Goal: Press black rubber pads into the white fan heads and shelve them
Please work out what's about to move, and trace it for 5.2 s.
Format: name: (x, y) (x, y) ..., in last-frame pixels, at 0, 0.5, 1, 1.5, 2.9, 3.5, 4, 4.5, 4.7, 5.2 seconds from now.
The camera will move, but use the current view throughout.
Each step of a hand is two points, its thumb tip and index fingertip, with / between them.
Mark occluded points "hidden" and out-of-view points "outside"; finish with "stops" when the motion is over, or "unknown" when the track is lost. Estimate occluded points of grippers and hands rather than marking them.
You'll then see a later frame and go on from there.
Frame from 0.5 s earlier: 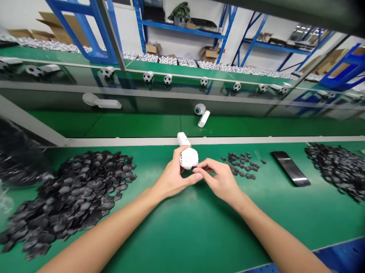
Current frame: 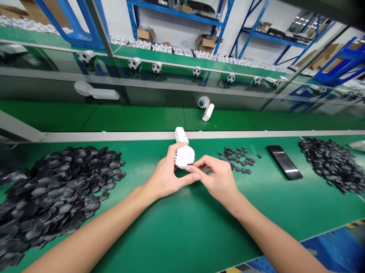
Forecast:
white handheld fan: (184, 152) (182, 152) (181, 150) (188, 144) (188, 146) (187, 140) (203, 149) (208, 153) (207, 152) (209, 156)
left hand: (200, 176)/(186, 145) (190, 163)/(184, 146) (189, 162)/(182, 147) (192, 172)/(197, 155) (193, 163)/(193, 160) (190, 165)/(186, 148) (191, 173)/(194, 153) (194, 177)/(198, 158) (195, 176)/(198, 157) (203, 183)/(198, 158)
right hand: (191, 167)/(194, 171) (207, 157)/(200, 159) (219, 149)/(226, 159) (193, 170)/(195, 175) (222, 163)/(226, 165) (202, 163)/(202, 163) (196, 169)/(197, 170) (195, 172)/(195, 172) (194, 172)/(195, 169) (191, 174)/(193, 165)

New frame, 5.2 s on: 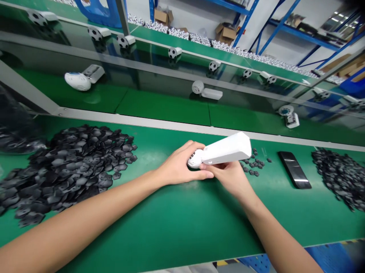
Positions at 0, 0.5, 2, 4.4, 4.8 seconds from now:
white handheld fan: (220, 151) (217, 161) (125, 69) (297, 76) (297, 76)
white handheld fan: (84, 78) (84, 78) (84, 78) (161, 223) (166, 200)
white handheld fan: (206, 91) (206, 91) (237, 93) (157, 144) (157, 144)
left hand: (211, 176)/(207, 152) (209, 180)/(206, 157) (129, 62)/(117, 56) (186, 221)/(181, 190) (180, 196)/(177, 192)
right hand: (199, 166)/(201, 157) (202, 167)/(202, 159) (222, 93)/(228, 85) unknown

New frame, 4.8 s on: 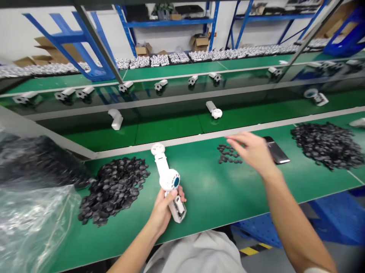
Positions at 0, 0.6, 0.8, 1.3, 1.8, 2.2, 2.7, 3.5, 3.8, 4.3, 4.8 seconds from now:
white handheld fan: (173, 194) (190, 169) (191, 167) (195, 169) (193, 169) (190, 169) (190, 169) (197, 156) (198, 155) (201, 157) (194, 172)
left hand: (178, 188)/(178, 187) (195, 151)/(194, 153) (196, 148)/(191, 147) (206, 157)/(193, 144) (204, 155)/(195, 144) (204, 155)/(196, 144) (195, 145)/(200, 151) (209, 160)/(200, 142) (211, 161)/(201, 144) (212, 162)/(205, 147) (202, 147)/(203, 154)
right hand: (227, 143)/(224, 141) (211, 147)/(208, 150) (203, 155)/(201, 156) (201, 156)/(201, 158) (203, 154)/(202, 156) (224, 143)/(222, 143) (220, 141)/(218, 144) (208, 156)/(209, 159) (206, 158)/(209, 162) (206, 159)/(205, 145) (204, 161)/(203, 145)

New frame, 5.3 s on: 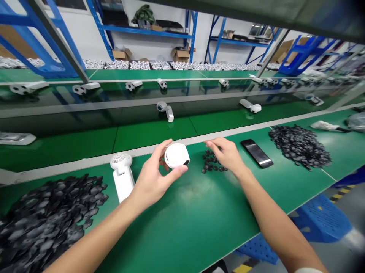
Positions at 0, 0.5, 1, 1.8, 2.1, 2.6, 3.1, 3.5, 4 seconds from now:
white handheld fan: (176, 155) (170, 165) (167, 163) (168, 164) (170, 165) (170, 163) (171, 166) (170, 167) (165, 164)
left hand: (184, 166)/(175, 146) (179, 179)/(169, 157) (178, 175)/(166, 158) (178, 177)/(169, 159) (180, 180)/(172, 161) (187, 184)/(172, 156) (187, 181)/(176, 162) (179, 178)/(174, 162) (157, 168)/(167, 159)
right hand: (207, 147)/(202, 145) (210, 152)/(204, 151) (209, 152)/(205, 152) (183, 177)/(178, 174) (181, 178)/(182, 177) (179, 179)/(182, 181) (179, 179)/(182, 182) (204, 154)/(200, 155) (201, 155)/(201, 157)

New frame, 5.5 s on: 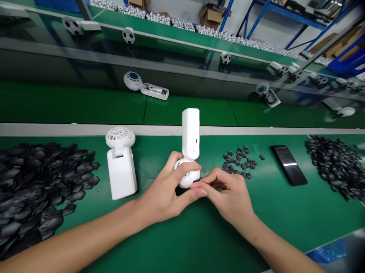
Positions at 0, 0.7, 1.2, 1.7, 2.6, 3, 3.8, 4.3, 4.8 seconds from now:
white handheld fan: (189, 149) (198, 159) (193, 157) (203, 157) (242, 227) (183, 99) (170, 90) stops
white handheld fan: (121, 163) (121, 163) (121, 163) (121, 163) (121, 163) (121, 163) (143, 173) (184, 206) (172, 190)
left hand: (202, 191)/(202, 171) (200, 191)/(202, 177) (199, 190)/(188, 144) (200, 189)/(200, 163) (205, 203)/(211, 182) (180, 136)/(176, 117) (151, 182)/(147, 143) (210, 218)/(203, 193) (192, 179)/(184, 165)
right hand: (194, 185)/(201, 191) (206, 179)/(207, 181) (226, 154)/(225, 155) (202, 186)/(203, 183) unknown

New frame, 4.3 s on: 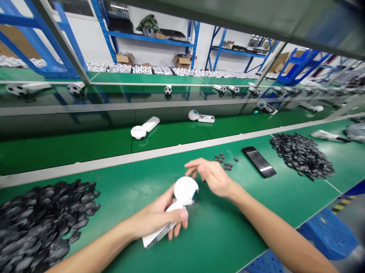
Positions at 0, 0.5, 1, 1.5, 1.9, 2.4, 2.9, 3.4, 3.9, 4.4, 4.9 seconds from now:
white handheld fan: (173, 210) (161, 199) (161, 199) (162, 200) (164, 201) (165, 201) (166, 200) (165, 199) (160, 199) (159, 194) (169, 178)
small black rubber pad: hidden hidden (185, 189) (186, 183) (182, 187) (181, 184) (178, 184) (174, 184) (171, 181) (167, 178) hidden
small black rubber pad: hidden hidden hidden hidden hidden hidden hidden hidden hidden (190, 168) (184, 184)
left hand: (189, 211)/(188, 198) (173, 185)/(170, 177) (170, 182)/(169, 177) (168, 176)/(171, 169) (171, 172)/(173, 170) (173, 172)/(174, 171) (187, 190)/(173, 169) (182, 183)/(174, 164) (176, 179)/(171, 166) (167, 170)/(168, 164) (176, 188)/(170, 160)
right hand: (196, 171)/(185, 171) (203, 179)/(205, 179) (190, 190)/(188, 191) (184, 186)/(188, 184) (181, 190)/(182, 189) (181, 187)/(181, 188) (179, 187)/(183, 191) (200, 161)/(198, 166) (210, 162)/(208, 161) (193, 168)/(192, 168) (184, 188)/(188, 191)

